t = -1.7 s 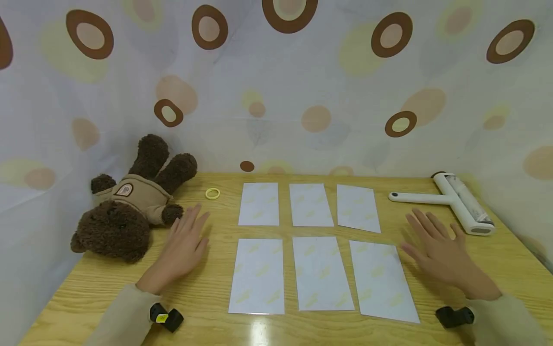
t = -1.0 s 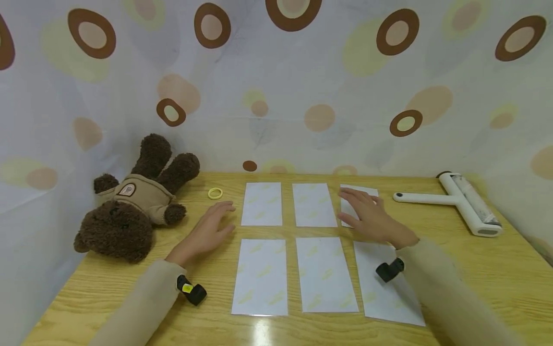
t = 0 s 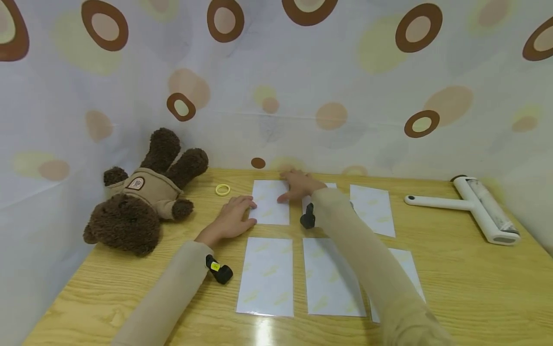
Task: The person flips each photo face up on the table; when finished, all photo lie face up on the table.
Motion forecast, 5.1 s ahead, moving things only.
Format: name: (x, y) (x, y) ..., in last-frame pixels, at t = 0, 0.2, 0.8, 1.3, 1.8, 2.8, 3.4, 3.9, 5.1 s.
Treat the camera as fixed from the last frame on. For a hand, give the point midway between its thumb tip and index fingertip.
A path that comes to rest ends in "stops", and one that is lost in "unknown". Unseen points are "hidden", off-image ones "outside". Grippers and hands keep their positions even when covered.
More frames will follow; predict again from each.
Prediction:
left hand: (264, 211) (264, 211) (261, 209) (263, 196) (269, 190) (270, 211) (265, 210) (265, 201) (318, 212)
right hand: (284, 186) (285, 186) (285, 180) (282, 183) (274, 175) (292, 185) (287, 185) (304, 192) (333, 187)

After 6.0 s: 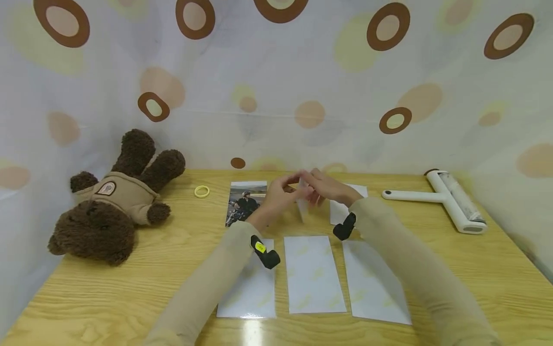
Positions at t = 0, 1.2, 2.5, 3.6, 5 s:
photo of lions: (349, 205) (349, 205) (351, 205) (357, 201) (357, 193)
left hand: (312, 180) (303, 208) (344, 216) (344, 204) (371, 202)
right hand: (309, 180) (320, 202) (355, 190) (368, 179) (363, 187)

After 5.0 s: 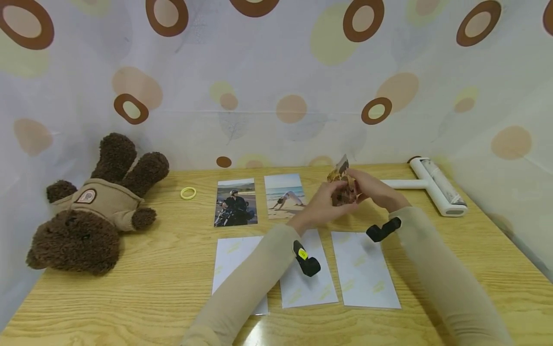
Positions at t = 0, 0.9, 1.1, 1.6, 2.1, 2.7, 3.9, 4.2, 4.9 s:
photo of lions: (342, 185) (335, 195) stops
left hand: (357, 193) (341, 212) (341, 212) (337, 216) (312, 229) (261, 252) (227, 256) (228, 246) (244, 245)
right hand: (349, 179) (354, 198) (355, 197) (340, 199) (313, 205) (269, 232) (258, 241) (257, 249) (249, 224)

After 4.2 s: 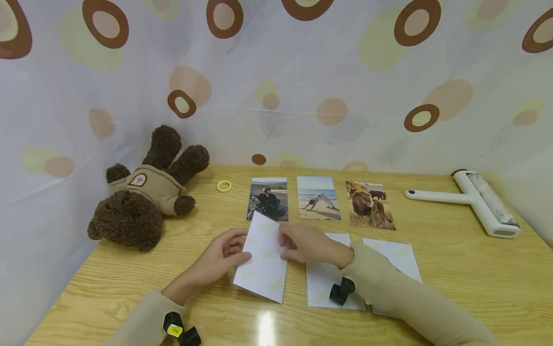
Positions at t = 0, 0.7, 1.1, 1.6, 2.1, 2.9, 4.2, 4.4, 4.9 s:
photo of a person in a red sweater: (334, 272) (334, 272) (334, 272) (334, 272) (334, 272) (334, 272) (337, 271) (335, 267) (320, 272)
left hand: (259, 241) (276, 240) (279, 260) (265, 266) (264, 265) (303, 260) (324, 255) (314, 235) (328, 227)
right hand: (287, 247) (281, 221) (284, 233) (286, 238) (286, 236) (329, 243) (345, 246) (346, 245) (342, 249)

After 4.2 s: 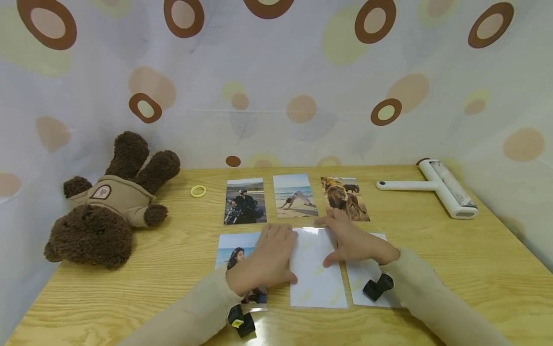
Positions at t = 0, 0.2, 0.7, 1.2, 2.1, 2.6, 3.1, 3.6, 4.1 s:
photo of a person in a red sweater: (317, 266) (315, 263) (301, 270) (310, 268) (321, 267) (308, 266) (308, 260) (309, 263) (306, 264)
left hand: (304, 253) (293, 233) (306, 225) (320, 232) (310, 250) (305, 253) (304, 254) (310, 251) (329, 258)
right hand: (323, 241) (324, 240) (321, 244) (320, 235) (335, 235) (328, 241) (327, 236) (335, 227) (359, 226)

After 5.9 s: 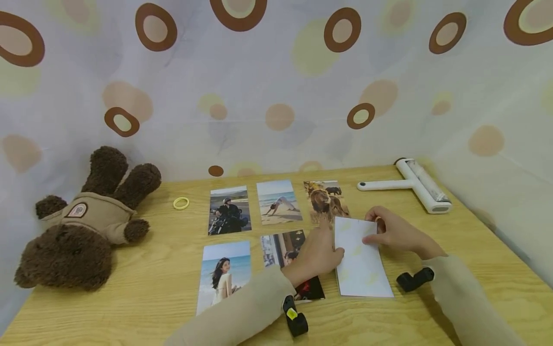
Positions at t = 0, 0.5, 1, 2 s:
photo of a doctor: (360, 257) (356, 260) (364, 255) (352, 265)
left hand: (341, 234) (358, 224) (361, 249) (345, 268)
right hand: (367, 229) (359, 221) (361, 219) (367, 243)

